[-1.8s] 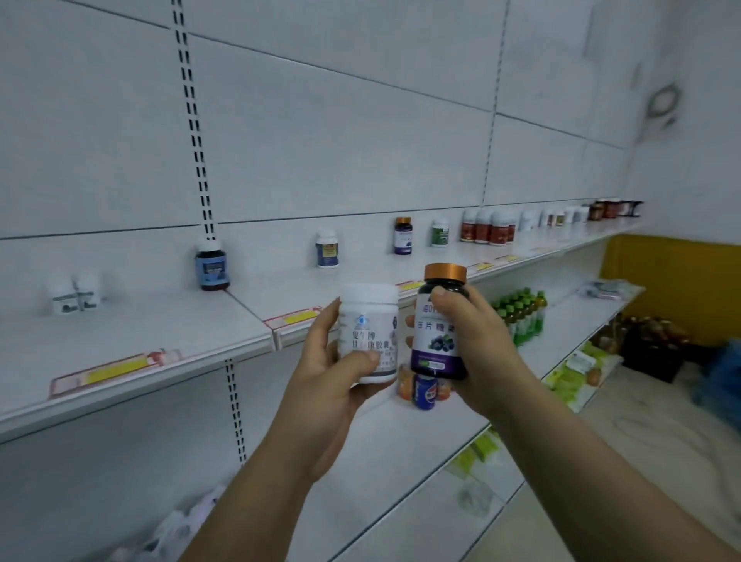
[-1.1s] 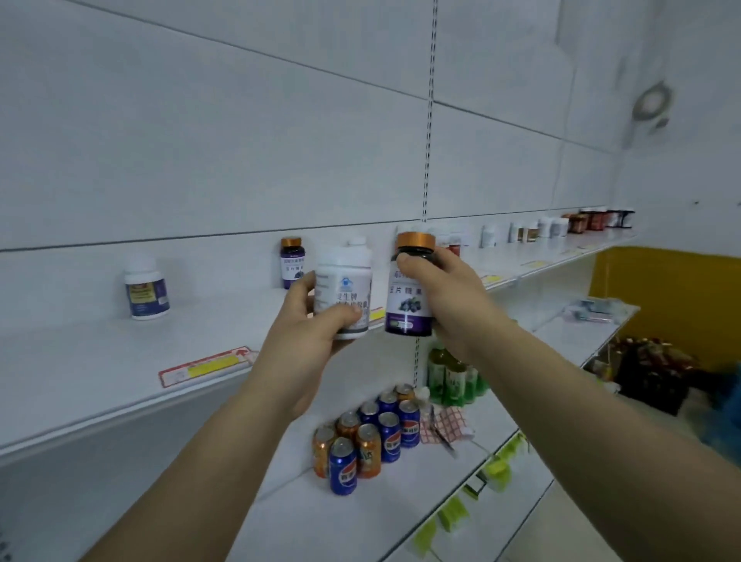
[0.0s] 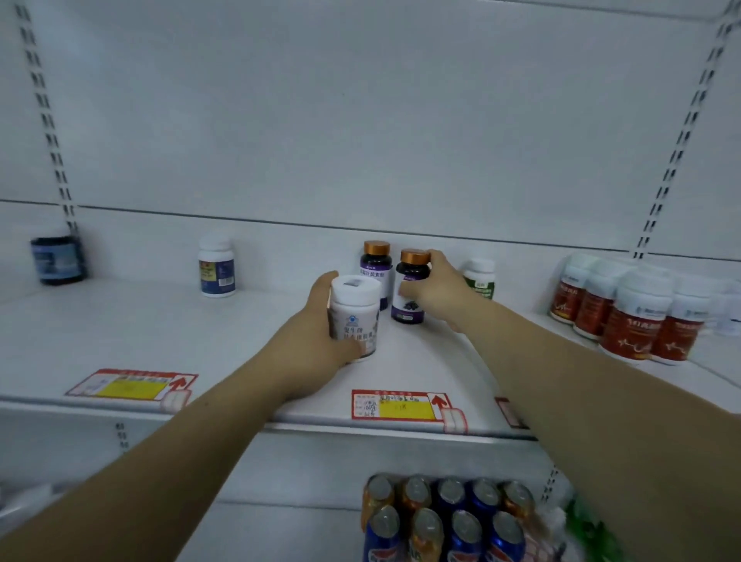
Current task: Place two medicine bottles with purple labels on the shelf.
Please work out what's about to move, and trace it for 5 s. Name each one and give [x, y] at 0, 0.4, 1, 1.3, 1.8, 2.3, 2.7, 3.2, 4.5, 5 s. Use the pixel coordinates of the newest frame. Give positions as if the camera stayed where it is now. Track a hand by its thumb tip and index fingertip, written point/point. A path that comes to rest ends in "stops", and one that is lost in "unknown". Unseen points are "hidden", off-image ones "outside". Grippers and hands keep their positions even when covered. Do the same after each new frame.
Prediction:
wide white bottle with blue logo: [354, 315] [350, 317] [370, 302] [521, 308] outside outside outside outside outside outside
left hand: [368, 342]/[343, 270] [364, 344]/[346, 281] [385, 330]/[365, 268] [548, 340]/[516, 269] outside outside outside outside outside outside
right hand: [401, 289]/[413, 260] [396, 287]/[413, 261] [438, 296]/[459, 262] [560, 330]/[572, 294] outside outside outside outside outside outside

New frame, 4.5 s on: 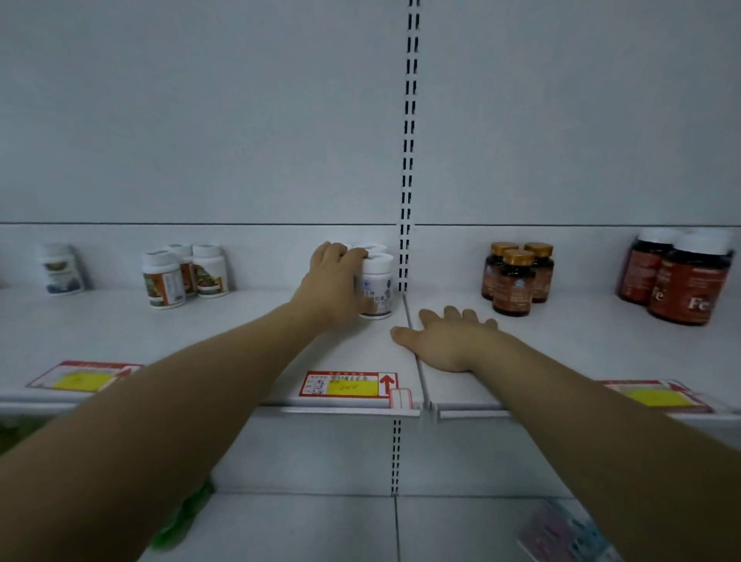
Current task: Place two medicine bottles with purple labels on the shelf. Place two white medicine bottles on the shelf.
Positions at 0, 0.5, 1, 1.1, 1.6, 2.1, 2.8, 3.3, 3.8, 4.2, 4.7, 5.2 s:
wide white bottle with blue logo: [361, 286] [360, 284] [330, 282] stops
left hand: [375, 297]/[364, 249] [381, 295]/[362, 246] [318, 304]/[298, 254] [264, 320]/[247, 270] outside outside outside outside outside outside outside outside
right hand: [392, 329]/[424, 311] [392, 329]/[423, 313] [361, 277]/[390, 250] [303, 261]/[336, 231] outside outside outside outside outside outside outside outside

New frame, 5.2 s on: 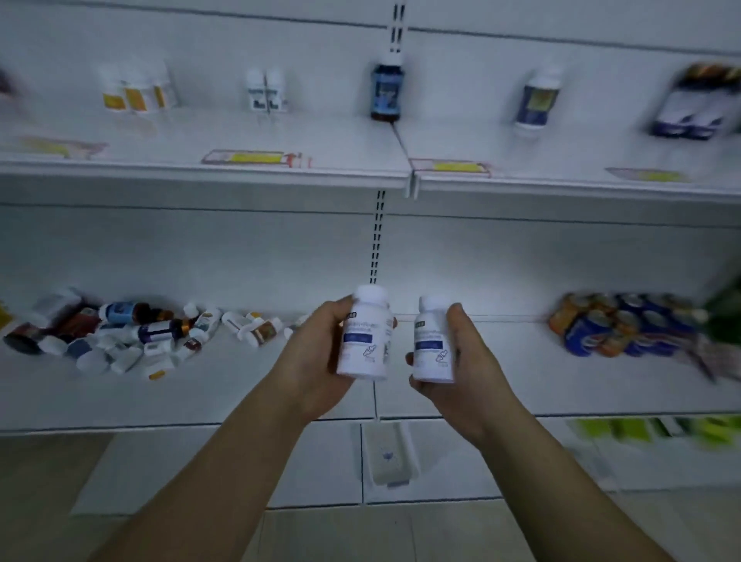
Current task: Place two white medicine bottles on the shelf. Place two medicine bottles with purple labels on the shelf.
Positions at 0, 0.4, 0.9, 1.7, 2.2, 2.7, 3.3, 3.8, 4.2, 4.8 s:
white bottle with blue stripe: [366, 333] outside outside outside outside outside outside hidden hidden hidden
white bottle with blue stripe: [434, 338] outside outside outside outside outside outside hidden hidden hidden
left hand: [359, 303]/[389, 305] outside outside outside outside outside outside outside outside [497, 418]/[428, 399]
right hand: [445, 309]/[413, 321] outside unknown

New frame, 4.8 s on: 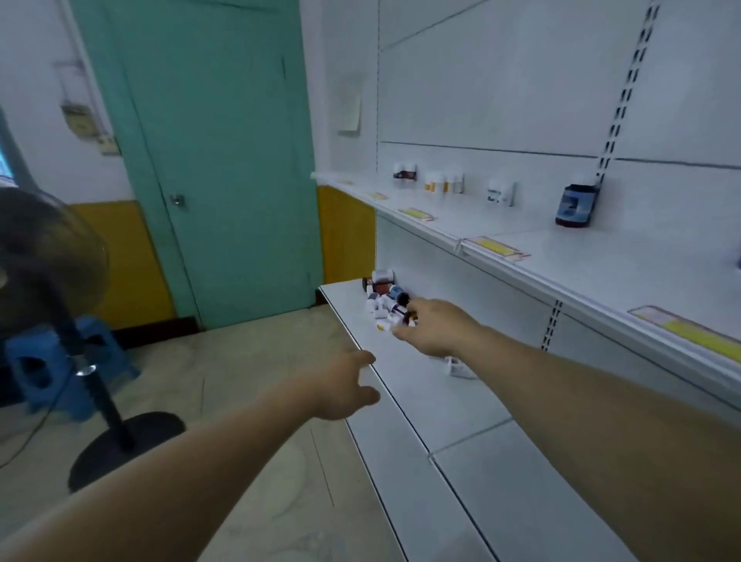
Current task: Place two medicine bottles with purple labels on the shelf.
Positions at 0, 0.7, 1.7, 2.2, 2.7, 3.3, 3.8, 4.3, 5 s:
white bottle with navy and gold label: hidden [343, 270] [358, 281] [363, 285] [339, 228] [323, 184] [307, 161] [340, 172] [496, 267]
purple-label bottle with gold cap: hidden [362, 276] [397, 308] [401, 310] [356, 253] [332, 188] [322, 164] [333, 172] [454, 297]
left hand: [380, 390]/[371, 351] [323, 303]/[328, 292] [365, 299]/[381, 293] [365, 295]/[375, 289] [345, 225]/[348, 228] [322, 179]/[331, 176] [297, 157]/[319, 156] [331, 160]/[348, 161] [456, 271]/[518, 223]
right hand: [390, 325]/[402, 309] [350, 280]/[363, 276] [395, 308]/[410, 301] [401, 314]/[412, 303] [354, 248]/[360, 251] [333, 173]/[341, 174] [325, 143]/[331, 150] [326, 146]/[356, 157] [475, 225]/[516, 194]

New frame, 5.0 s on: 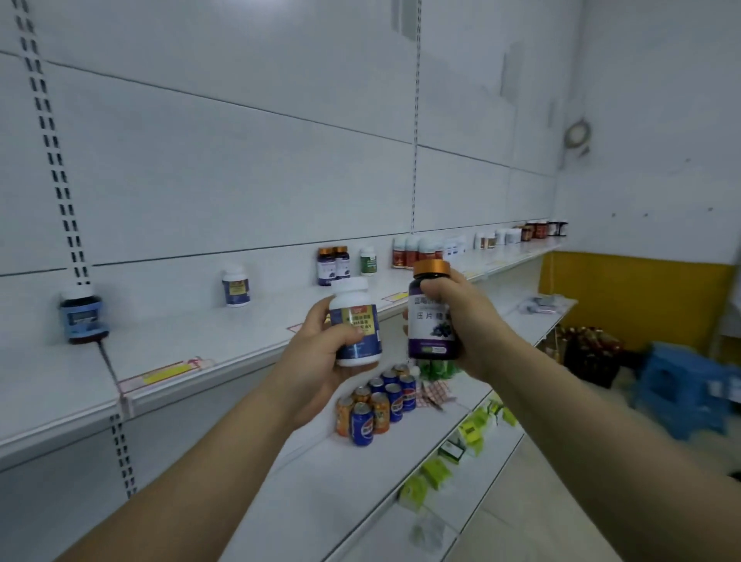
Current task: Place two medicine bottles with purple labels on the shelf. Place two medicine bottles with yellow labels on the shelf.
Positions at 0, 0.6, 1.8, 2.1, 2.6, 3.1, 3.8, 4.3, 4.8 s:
white bottle with navy and gold label: [354, 322] [345, 285] [323, 283] [298, 287] [262, 284] [253, 280] stops
purple-label bottle with gold cap: [432, 311] [382, 271] [332, 270] stops
left hand: [361, 333]/[356, 296] [353, 296]/[342, 272] [326, 292]/[312, 262] [303, 297]/[287, 265] [265, 294]/[248, 259] [252, 287]/[239, 258] [274, 302]/[243, 283] [202, 445]/[130, 429] outside
right hand: [413, 289]/[413, 274] [379, 258]/[381, 244] [336, 267]/[335, 254] [335, 259]/[338, 240] [297, 304]/[290, 299] [299, 305]/[291, 298] [283, 290]/[274, 288] [110, 369]/[76, 344] outside

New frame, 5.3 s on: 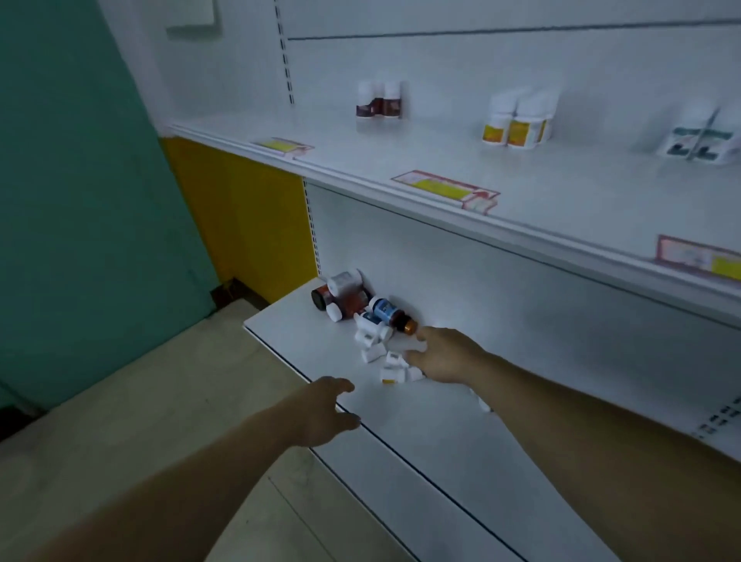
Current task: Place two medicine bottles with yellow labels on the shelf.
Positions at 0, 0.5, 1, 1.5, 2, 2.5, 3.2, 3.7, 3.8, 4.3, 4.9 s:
small white bottle with green label: [373, 352] [373, 352] [344, 335] [299, 308] [211, 205] [312, 117] [422, 129] [429, 129] [431, 131] [628, 147] [685, 133]
small white bottle with yellow label: [393, 377] [393, 377] [388, 379] [338, 335] [252, 217] [390, 98] [488, 125] [485, 119] stops
left hand: [363, 414]/[354, 382] [340, 363]/[351, 339] [369, 366]/[377, 350] [293, 293]/[314, 296] [201, 188]/[213, 162] [314, 127]/[312, 69] [418, 144]/[434, 103] [428, 140]/[447, 91] [432, 141]/[454, 85] [627, 161]/[676, 104] [693, 157]/[690, 117]
right hand: [402, 350]/[416, 335] [379, 365]/[395, 357] [392, 384]/[398, 363] [335, 331]/[348, 313] [263, 203]/[262, 186] [393, 76]/[407, 51] [479, 126]/[511, 96] [475, 116]/[519, 86] [497, 105]/[542, 83] outside [712, 184]/outside

